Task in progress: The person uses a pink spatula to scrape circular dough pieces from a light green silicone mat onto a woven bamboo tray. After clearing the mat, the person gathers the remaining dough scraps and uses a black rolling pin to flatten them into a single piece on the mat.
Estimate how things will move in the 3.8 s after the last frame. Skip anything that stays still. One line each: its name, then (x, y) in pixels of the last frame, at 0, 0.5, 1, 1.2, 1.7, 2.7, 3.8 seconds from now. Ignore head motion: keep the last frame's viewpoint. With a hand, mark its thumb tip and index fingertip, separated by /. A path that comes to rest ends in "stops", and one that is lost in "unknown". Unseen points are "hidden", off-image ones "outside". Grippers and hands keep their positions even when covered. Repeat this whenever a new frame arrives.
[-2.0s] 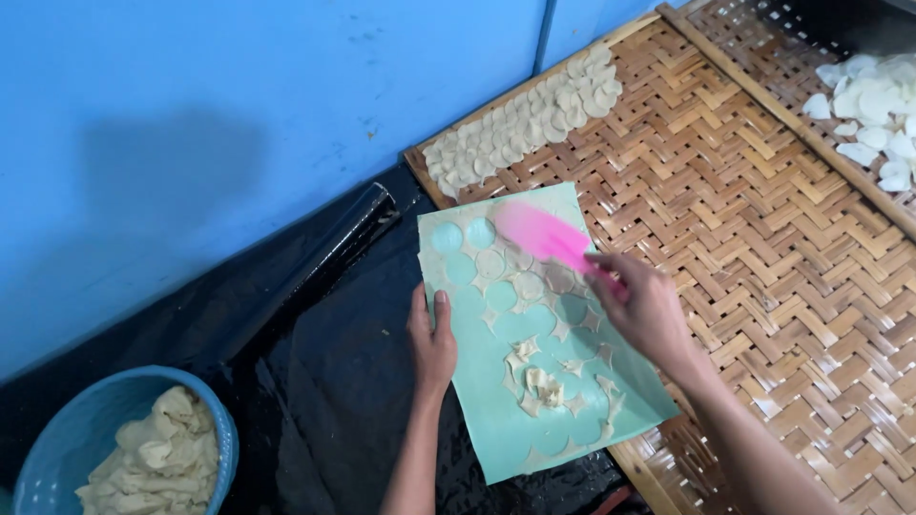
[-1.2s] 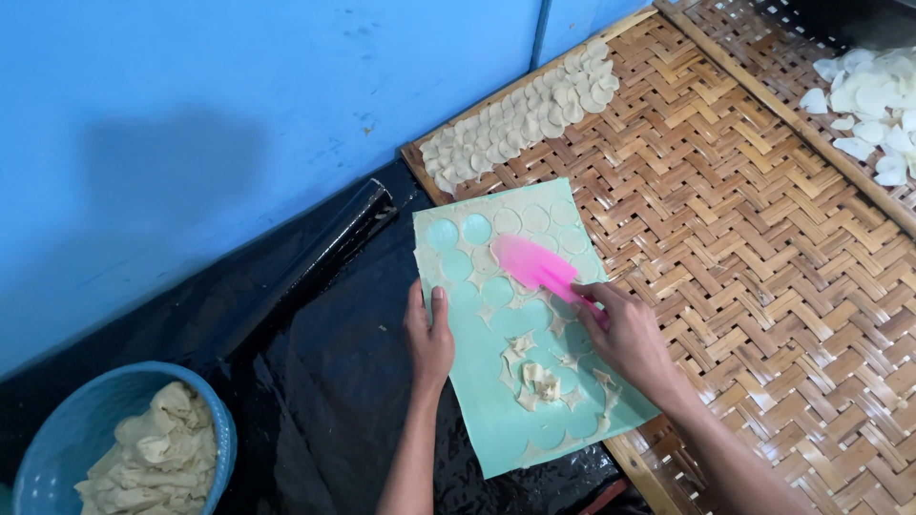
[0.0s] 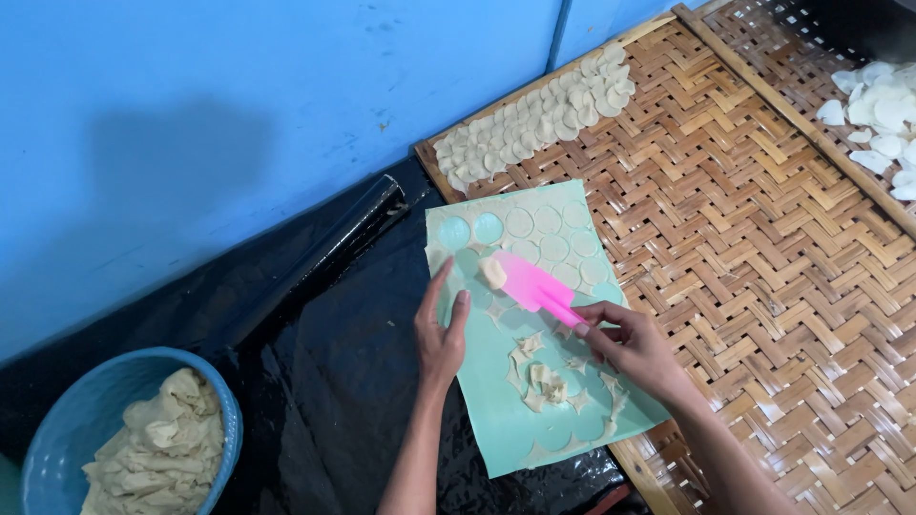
pink spatula: (538, 288) (592, 227) (667, 96) (663, 69) (661, 58) (580, 236) (564, 243)
round dough piece: (494, 270) (552, 201) (638, 73) (634, 43) (634, 45) hidden hidden
right hand: (584, 334)/(574, 323) (620, 274)/(619, 261) (678, 128)/(686, 120) (672, 97)/(681, 90) (686, 88)/(690, 69) (613, 279)/(614, 258) (598, 289)/(593, 272)

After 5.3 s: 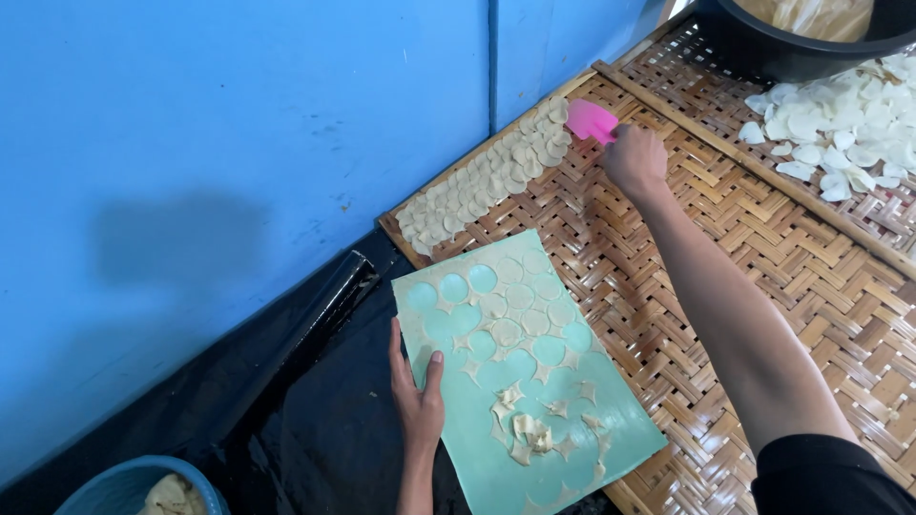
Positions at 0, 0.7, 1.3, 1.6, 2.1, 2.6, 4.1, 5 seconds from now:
pink spatula: (594, 123) (564, 265) (566, 283) (560, 286) (547, 283) (555, 277) (599, 132) (606, 293)
round dough piece: (508, 269) (508, 269) (508, 269) (508, 269) (507, 265) (508, 258) (570, 125) hidden
right hand: (614, 145)/(614, 138) (604, 303)/(602, 288) (595, 322)/(595, 304) (590, 321)/(589, 303) (586, 323)/(585, 310) (592, 317)/(585, 311) (631, 161)/(623, 141) (636, 334)/(639, 316)

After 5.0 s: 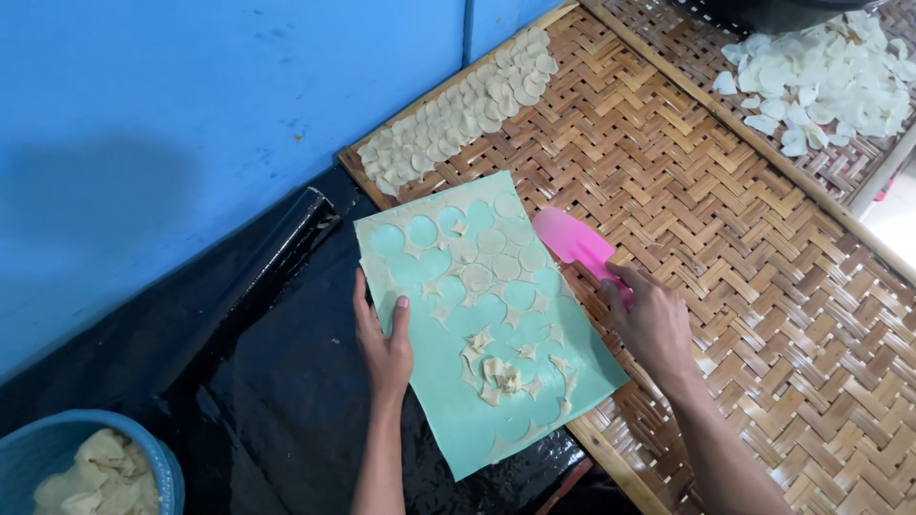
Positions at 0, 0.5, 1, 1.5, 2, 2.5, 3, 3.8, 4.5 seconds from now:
pink spatula: (578, 243) (561, 246) (561, 215) (579, 97) (584, 93) (531, 204) (548, 250) (532, 237) (569, 98)
round dough piece: (518, 232) (522, 230) (517, 198) (547, 71) (544, 72) hidden hidden hidden hidden
round dough piece: (491, 240) (491, 240) (491, 240) (491, 240) (491, 240) (491, 240) (491, 240) (490, 218) (540, 74)
right hand: (606, 284)/(610, 266) (594, 284)/(595, 272) (596, 260)/(587, 254) (596, 135)/(595, 128) (597, 126)/(602, 120) (571, 236)/(570, 223) (579, 287)/(583, 271) (572, 281)/(562, 273) (585, 138)/(585, 132)

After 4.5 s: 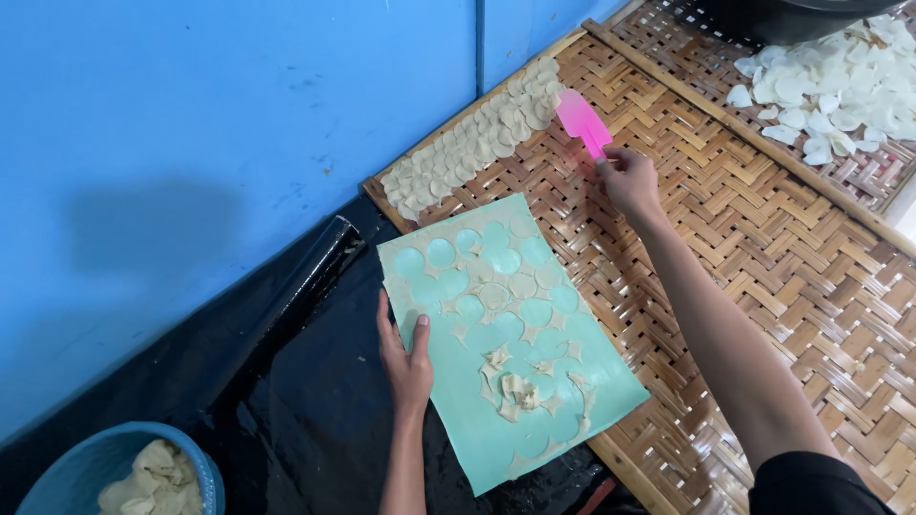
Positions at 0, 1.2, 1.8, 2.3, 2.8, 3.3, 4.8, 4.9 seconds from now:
pink spatula: (584, 123) (546, 276) (540, 277) (545, 268) (531, 271) (579, 192) (583, 78) (557, 143)
round dough piece: (478, 267) (478, 267) (478, 267) (478, 267) (481, 271) (537, 174) hidden hidden
right hand: (601, 161)/(601, 154) (584, 312)/(587, 296) (577, 306)/(583, 295) (584, 295)/(587, 280) (576, 297)/(573, 283) (610, 241)/(604, 236) (611, 116)/(613, 101) (593, 178)/(595, 164)

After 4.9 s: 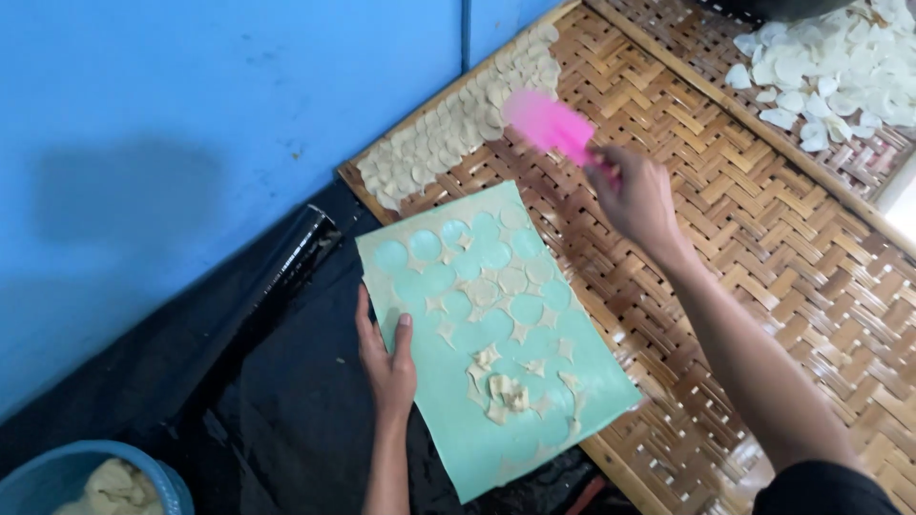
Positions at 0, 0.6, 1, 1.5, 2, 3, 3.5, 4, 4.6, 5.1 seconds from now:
pink spatula: (554, 126) (576, 284) (571, 283) (563, 285) (538, 297) (589, 60) (597, 59) (545, 217) (541, 294) (537, 301)
round dough piece: (512, 280) (512, 280) (512, 280) (512, 280) (494, 295) (559, 40) (567, 46) hidden hidden hidden
left hand: (405, 315)/(363, 287) (407, 319)/(366, 287) (408, 319)/(365, 287) (406, 318)/(361, 287) (412, 317)/(404, 285) (418, 314)/(380, 279) (418, 317)/(368, 282) (404, 314)/(346, 287) (408, 317)/(351, 288) (408, 318)/(381, 281)
right hand: (592, 166)/(594, 150) (617, 323)/(619, 302) (615, 317)/(615, 298) (605, 320)/(604, 300) (593, 333)/(581, 320) (603, 92)/(609, 87) (618, 91)/(622, 78) (590, 252)/(589, 237) (585, 329)/(584, 310) (583, 340)/(574, 321)

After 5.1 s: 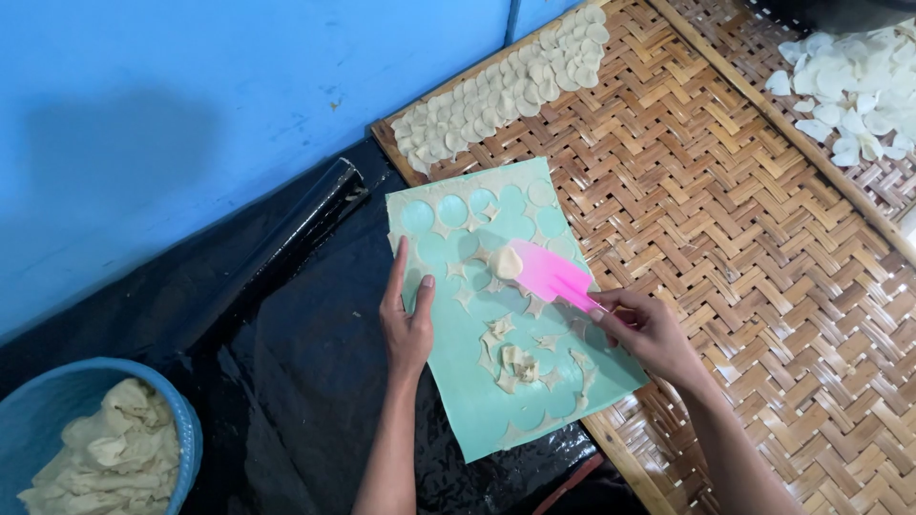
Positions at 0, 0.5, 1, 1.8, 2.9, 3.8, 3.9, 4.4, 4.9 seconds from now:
pink spatula: (554, 278) (625, 146) (643, 54) (652, 44) (609, 168) (617, 269) (615, 267) (603, 263) (645, 121)
round dough piece: (507, 262) (594, 117) (614, 32) (627, 23) (617, 38) hidden hidden hidden hidden
round dough piece: hidden hidden (566, 246) (566, 246) (566, 246) (566, 246) (566, 246) (560, 238) (612, 88)
left hand: (430, 278)/(406, 241) (436, 279)/(414, 241) (437, 274)/(414, 238) (439, 276)/(414, 239) (421, 276)/(383, 242) stops
right hand: (597, 318)/(589, 301) (647, 191)/(650, 177) (653, 90)/(660, 76) (671, 99)/(676, 72) (643, 215)/(643, 200) (647, 317)/(649, 300) (643, 313)/(645, 297) (640, 312)/(634, 302) (663, 170)/(657, 161)

